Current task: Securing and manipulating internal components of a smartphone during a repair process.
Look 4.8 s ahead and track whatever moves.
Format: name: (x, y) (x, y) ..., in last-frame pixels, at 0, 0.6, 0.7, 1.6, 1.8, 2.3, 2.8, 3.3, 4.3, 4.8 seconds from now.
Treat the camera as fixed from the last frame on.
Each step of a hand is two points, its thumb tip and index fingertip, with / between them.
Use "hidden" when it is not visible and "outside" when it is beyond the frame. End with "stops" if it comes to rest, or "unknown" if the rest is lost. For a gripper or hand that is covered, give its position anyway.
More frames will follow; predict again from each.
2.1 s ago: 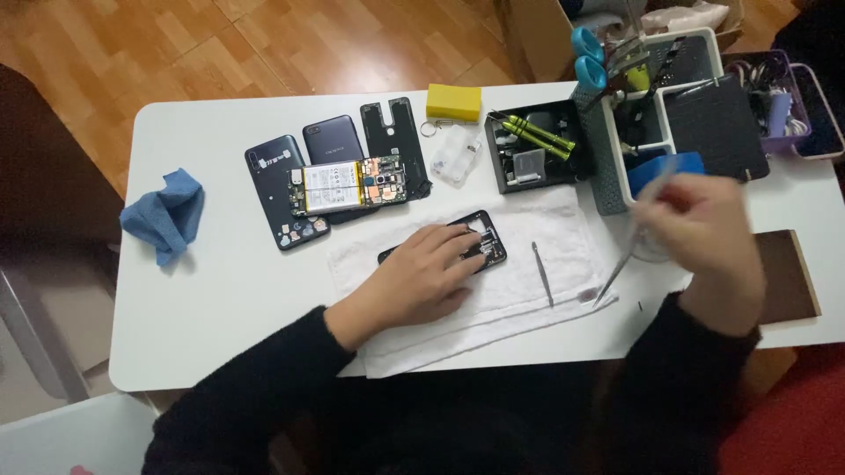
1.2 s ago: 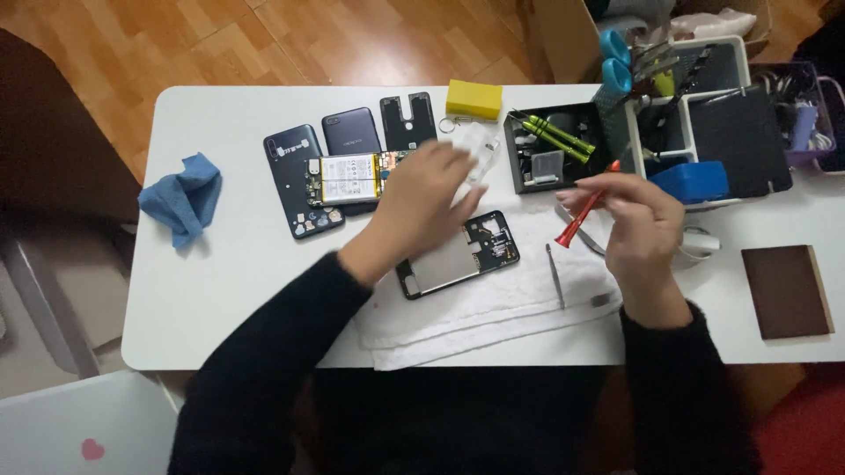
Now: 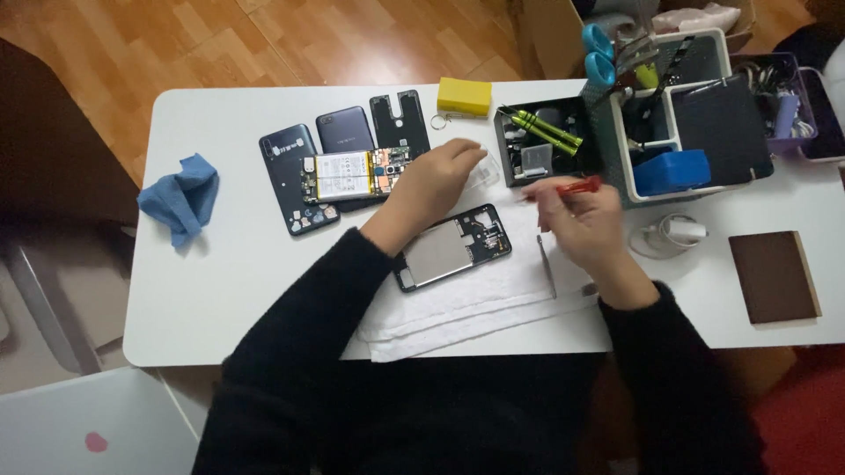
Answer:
red precision screwdriver: (568, 189) (529, 195) (528, 195) (531, 209) (537, 211) (534, 213) (518, 218) (511, 212) (512, 210) (518, 206)
left hand: (467, 160)/(481, 155) (487, 278)/(485, 231) (486, 274)/(485, 232) (490, 261)/(497, 215) (524, 220)/(548, 174) (536, 231)/(520, 213) (522, 236)/(524, 226) (531, 228)/(531, 225) (528, 232)/(525, 214) (524, 226)/(520, 213)
right hand: (542, 188)/(526, 193) (512, 188)/(511, 220) (510, 189)/(514, 223) (514, 217)/(507, 220) (518, 231)/(513, 231) (522, 226)/(533, 185) (526, 208)/(502, 202) (522, 204)/(511, 206) (524, 198)/(511, 187) (510, 214)/(520, 198)

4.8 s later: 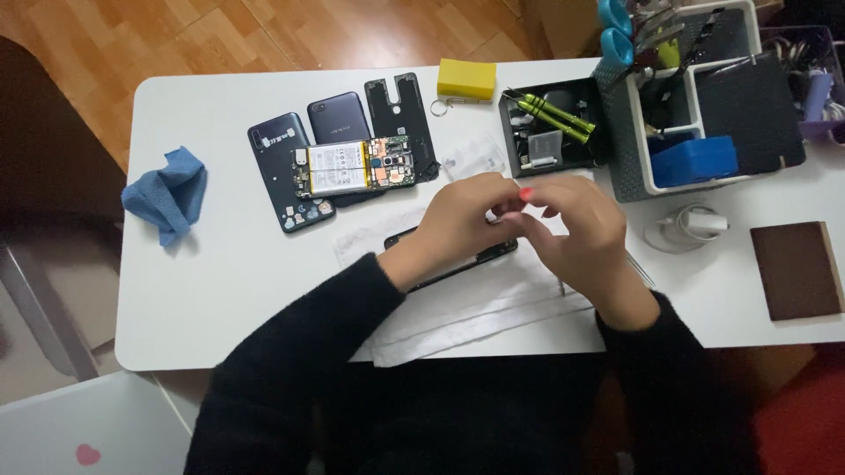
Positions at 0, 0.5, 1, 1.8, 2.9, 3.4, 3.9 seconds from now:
left hand: (527, 221)/(523, 207) (523, 222)/(533, 209) (518, 210)/(527, 201) (518, 213)/(521, 204) (529, 211)/(536, 176) (513, 215)/(520, 199) (507, 197)/(511, 179)
right hand: (513, 210)/(524, 193) (535, 195)/(516, 180) (529, 197)/(512, 174) (525, 200)/(512, 175) (516, 196)/(509, 179) stops

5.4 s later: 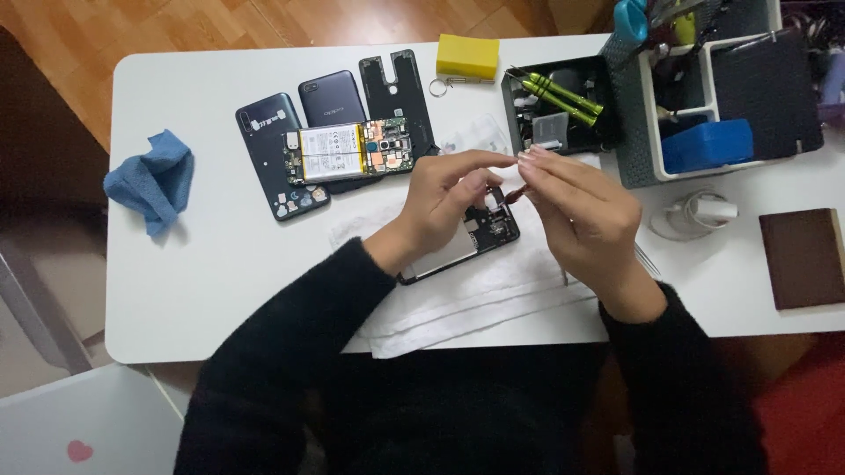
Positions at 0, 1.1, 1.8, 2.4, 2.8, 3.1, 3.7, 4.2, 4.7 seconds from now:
red precision screwdriver: (518, 193) (530, 191) (560, 217) (556, 218) (557, 219) (555, 219) (551, 220) stops
small clear plastic screw box: (473, 139) (473, 139) (473, 139) (473, 139) (473, 139) (490, 144) (487, 133) (477, 136) (477, 136)
left hand: (481, 174)/(515, 157) (528, 202)/(541, 188) (510, 217)/(506, 212) (507, 174)/(503, 180) (483, 146)/(475, 127) (501, 160)/(513, 146) (489, 146)/(502, 140) (503, 196)/(521, 185) (497, 196)/(510, 189)
right hand: (527, 183)/(518, 166) (546, 176)/(539, 160) (557, 157)/(549, 148) (555, 159)/(546, 150) (554, 161)/(546, 152) (550, 164)/(542, 155) (545, 168)/(537, 159) (545, 171)/(537, 163) (538, 173)/(532, 166)

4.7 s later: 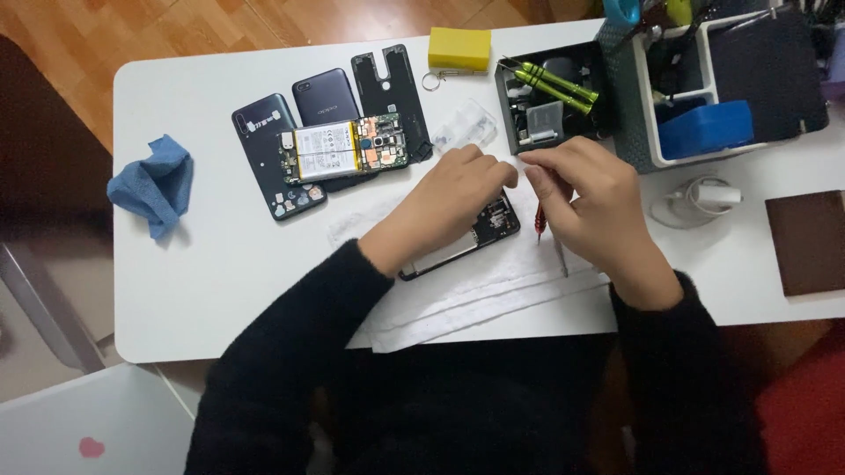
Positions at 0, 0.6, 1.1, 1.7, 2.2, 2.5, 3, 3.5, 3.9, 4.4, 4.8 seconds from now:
red precision screwdriver: (540, 214) (541, 215) (540, 216) (537, 203) (552, 176) (540, 182) (539, 183) (537, 182) (538, 184) (508, 205) hidden
left hand: (491, 189)/(504, 182) (475, 144)/(491, 145) (468, 136)/(487, 131) (485, 164)/(497, 162) (492, 252)/(487, 186) (490, 250)/(488, 189) (489, 250)/(487, 189) (489, 252)/(487, 189) (509, 205)/(530, 151) (518, 216)/(516, 197) (518, 217)/(517, 200)
right hand: (528, 165)/(523, 157) (530, 164)/(521, 156) (528, 167)/(522, 156) (534, 167)/(532, 146) (542, 164)/(540, 185) (529, 163)/(529, 182) (526, 167)/(525, 181) (524, 169)/(525, 183) (521, 197)/(517, 185) (515, 188)/(520, 191) (512, 195)/(497, 159)

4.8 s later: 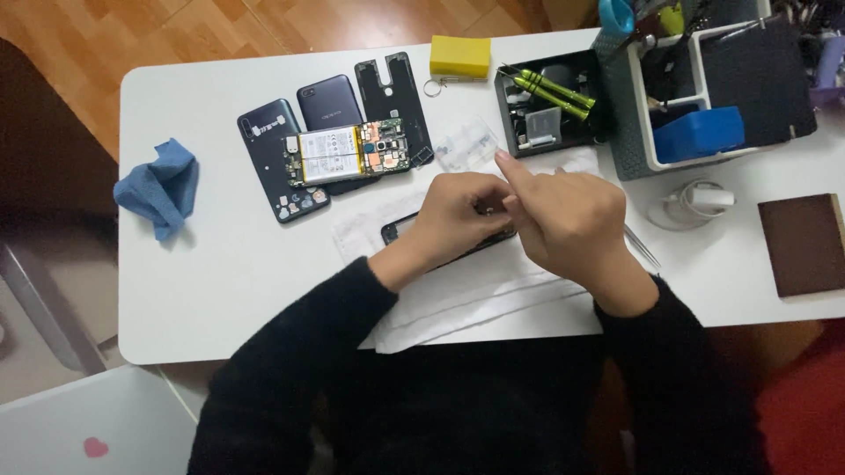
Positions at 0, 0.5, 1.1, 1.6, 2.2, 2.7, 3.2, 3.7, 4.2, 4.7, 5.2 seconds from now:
left hand: (518, 218)/(518, 201) (527, 213)/(544, 197) (533, 220)/(532, 188) (513, 212)/(508, 195) (516, 217)/(521, 197) (519, 218)/(532, 206) (517, 214)/(532, 200) (509, 217)/(522, 206) stops

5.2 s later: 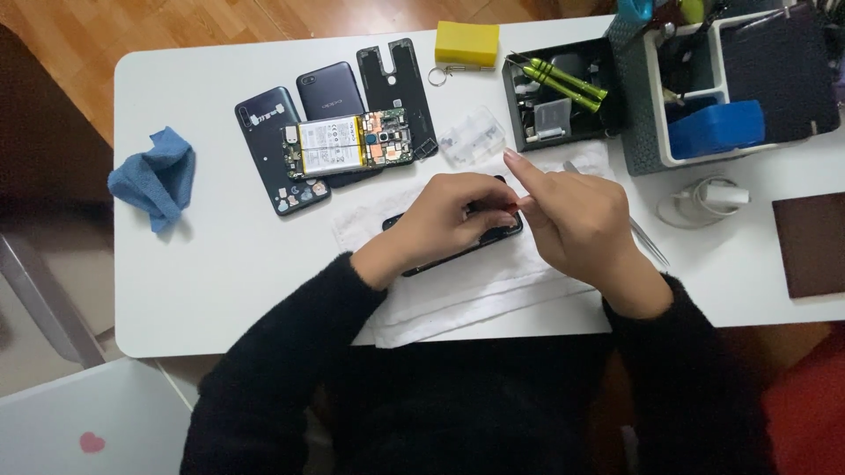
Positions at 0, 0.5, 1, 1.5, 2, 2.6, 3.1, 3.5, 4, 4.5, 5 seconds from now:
left hand: (514, 217)/(522, 203) (517, 216)/(541, 201) (513, 223)/(515, 205) (516, 221)/(537, 208) (521, 228)/(516, 190) (515, 222)/(518, 199) (508, 217)/(530, 205) (509, 226)/(519, 204) stops

